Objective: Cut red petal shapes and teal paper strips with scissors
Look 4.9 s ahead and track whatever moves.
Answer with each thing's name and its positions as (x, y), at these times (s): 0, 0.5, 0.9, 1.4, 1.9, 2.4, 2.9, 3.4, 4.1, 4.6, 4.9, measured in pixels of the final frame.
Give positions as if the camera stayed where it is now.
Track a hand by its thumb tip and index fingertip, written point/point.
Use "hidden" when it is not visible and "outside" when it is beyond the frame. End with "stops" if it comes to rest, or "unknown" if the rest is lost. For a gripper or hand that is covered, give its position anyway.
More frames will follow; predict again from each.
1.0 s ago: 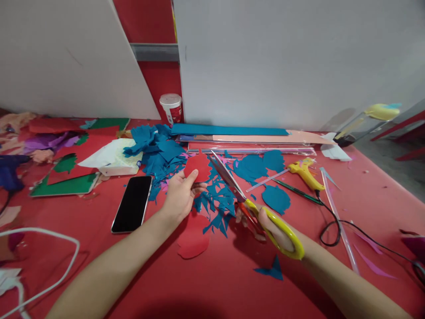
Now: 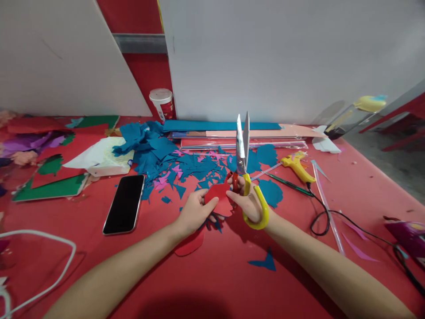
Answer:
scissors with yellow and red handles: (244, 175) (240, 182) (247, 186) (247, 193) (242, 193) (243, 195) (242, 196) (239, 199) (233, 201) (226, 202) (221, 203)
red paper petal with notched edges: (220, 199) (221, 204) (207, 183) (196, 172) (197, 173) (196, 175) (200, 176) (204, 178) (202, 176) stops
left hand: (223, 197)/(220, 198) (219, 198)/(215, 208) (205, 179)/(207, 183) (193, 167)/(196, 167) (192, 168)/(194, 173) (192, 169)/(193, 173) (198, 170)/(199, 174) (199, 173)/(204, 173) (197, 171)/(201, 170) (197, 172)/(201, 174) (196, 171)/(199, 177)
right hand: (226, 190)/(230, 184) (225, 196)/(226, 191) (244, 190)/(241, 198) (250, 204)/(239, 197) (251, 207)/(234, 197) (251, 210)/(232, 195) (252, 209)/(232, 196) (252, 204)/(228, 207) (249, 203)/(221, 215) unknown

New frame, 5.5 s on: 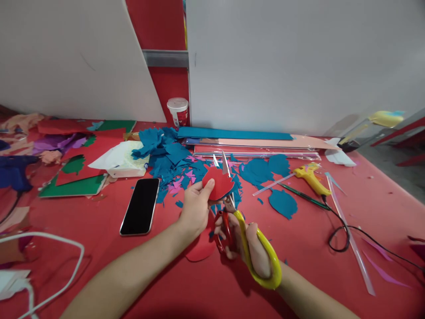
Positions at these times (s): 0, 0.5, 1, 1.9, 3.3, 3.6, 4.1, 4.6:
scissors with yellow and red handles: (233, 214) (235, 216) (235, 216) (250, 206) (265, 205) (266, 204) (271, 209) (268, 214)
red paper petal with notched edges: (218, 184) (221, 186) (221, 187) (225, 189) (234, 235) (224, 206) (225, 181) (230, 185)
left hand: (217, 179)/(219, 182) (220, 182)/(222, 185) (219, 182)/(222, 185) (225, 185)/(225, 191) (240, 217)/(243, 225) (227, 193)/(228, 194) (223, 166)/(224, 166) (228, 171)/(228, 172)
right hand: (250, 217)/(218, 224) (250, 221)/(220, 229) (250, 223)/(221, 231) (247, 207)/(242, 225) (248, 211)/(249, 217) (267, 213)/(254, 215) (299, 231)/(256, 215) (301, 237)/(254, 220)

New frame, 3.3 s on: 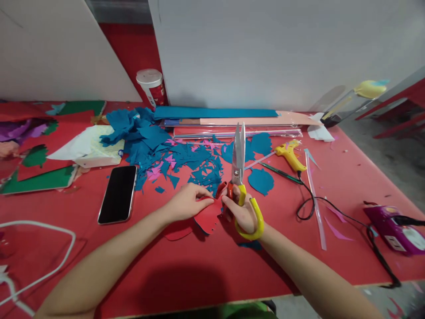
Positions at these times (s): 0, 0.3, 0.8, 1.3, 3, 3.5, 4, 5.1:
scissors with yellow and red handles: (238, 186) (237, 186) (240, 191) (238, 196) (239, 200) (238, 199) hidden (235, 200)
red paper petal with notched edges: (208, 216) (198, 190) (196, 167) (201, 170) (202, 174) (206, 174) (213, 173) (215, 176)
left hand: (214, 200)/(217, 206) (201, 178)/(203, 179) (192, 151)/(195, 151) (198, 156)/(200, 156) (201, 158)/(204, 157) (203, 158)/(205, 157) (207, 160)/(208, 161) (209, 163)/(211, 164)
right hand: (222, 194)/(223, 198) (236, 195)/(228, 197) (260, 211)/(228, 197) (263, 215)/(226, 201) (269, 217)/(227, 214) (267, 216)/(225, 204) unknown

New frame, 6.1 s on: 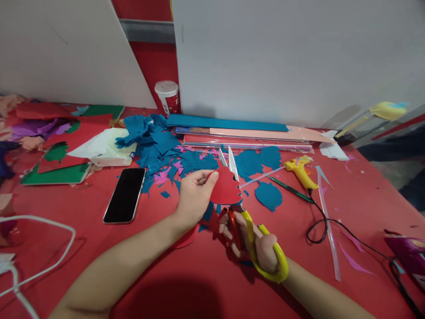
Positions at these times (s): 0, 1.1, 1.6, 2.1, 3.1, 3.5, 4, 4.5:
scissors with yellow and red handles: (240, 214) (246, 197) (239, 197) (239, 195) (238, 200) (238, 200) (236, 202) (233, 202)
red paper petal with notched edges: (224, 186) (221, 183) (223, 188) (223, 200) (229, 216) (226, 225) (211, 225) (195, 220)
teal paper leaf: (269, 195) (269, 195) (269, 195) (269, 195) (255, 195) (279, 193) (274, 197) (274, 197)
left hand: (219, 173)/(220, 175) (216, 170)/(216, 171) (223, 176)/(219, 173) (227, 189)/(224, 178) (228, 210)/(230, 206) (217, 221)/(232, 219) (203, 216)/(212, 222) (192, 201)/(195, 207)
right hand: (275, 236)/(225, 222) (240, 209)/(242, 200) (243, 209)/(243, 193) (240, 205)/(239, 197) (259, 190)/(257, 193) (275, 187)/(277, 181) (248, 215)/(239, 195) (248, 215)/(242, 195)

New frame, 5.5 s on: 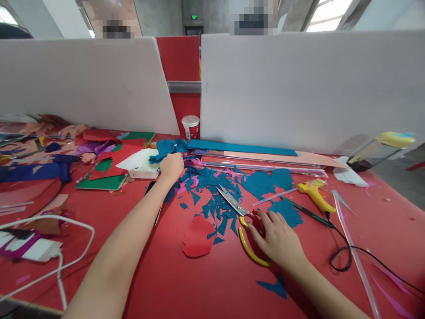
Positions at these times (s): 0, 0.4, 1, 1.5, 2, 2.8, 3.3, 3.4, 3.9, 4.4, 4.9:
red paper petal with notched edges: (200, 180) (196, 163) (228, 198) (230, 194) (233, 190) (237, 191) (240, 179) (239, 179) (239, 189) (243, 181) (242, 182)
teal paper piece: (181, 149) (190, 151) (234, 187) (229, 182) (226, 182) (225, 194) (231, 195) (232, 195) (227, 201) (230, 194) (230, 195)
left hand: (181, 158)/(181, 159) (196, 158)/(196, 158) (231, 191)/(224, 197) (227, 173)/(224, 180) (228, 181)/(228, 185) (228, 185)/(225, 188) (233, 185)/(233, 186) (233, 185)/(233, 186) (231, 189)/(230, 190) (228, 182)/(229, 183) (233, 185)/(232, 181)
right hand: (252, 223)/(256, 215) (240, 209)/(237, 204) (235, 191)/(231, 181) (233, 191)/(234, 196) (240, 187)/(241, 191) (242, 186)/(246, 188) (245, 183)/(252, 189) (243, 184)/(251, 191) (242, 188)/(243, 180) (246, 184)/(251, 191) (247, 184)/(251, 192)

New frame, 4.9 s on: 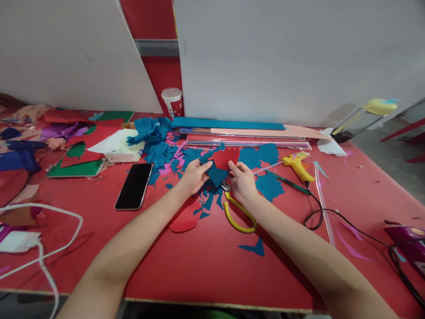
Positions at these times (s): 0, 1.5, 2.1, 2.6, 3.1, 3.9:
red paper petal with notched edges: (225, 159) (221, 160) (224, 160) (214, 173) (209, 190) (222, 156)
teal paper piece: (214, 173) (209, 158) (203, 165) (150, 126) (158, 130) hidden
left hand: (215, 162)/(215, 159) (203, 153)/(211, 147) (196, 160)/(200, 157) (160, 128)/(145, 112) (188, 148)/(188, 142) (176, 145)/(173, 138)
right hand: (230, 161)/(235, 169) (227, 162)/(230, 171) (230, 162)/(231, 164) (220, 171)/(223, 158) (214, 178)/(206, 170) (216, 148)/(212, 149)

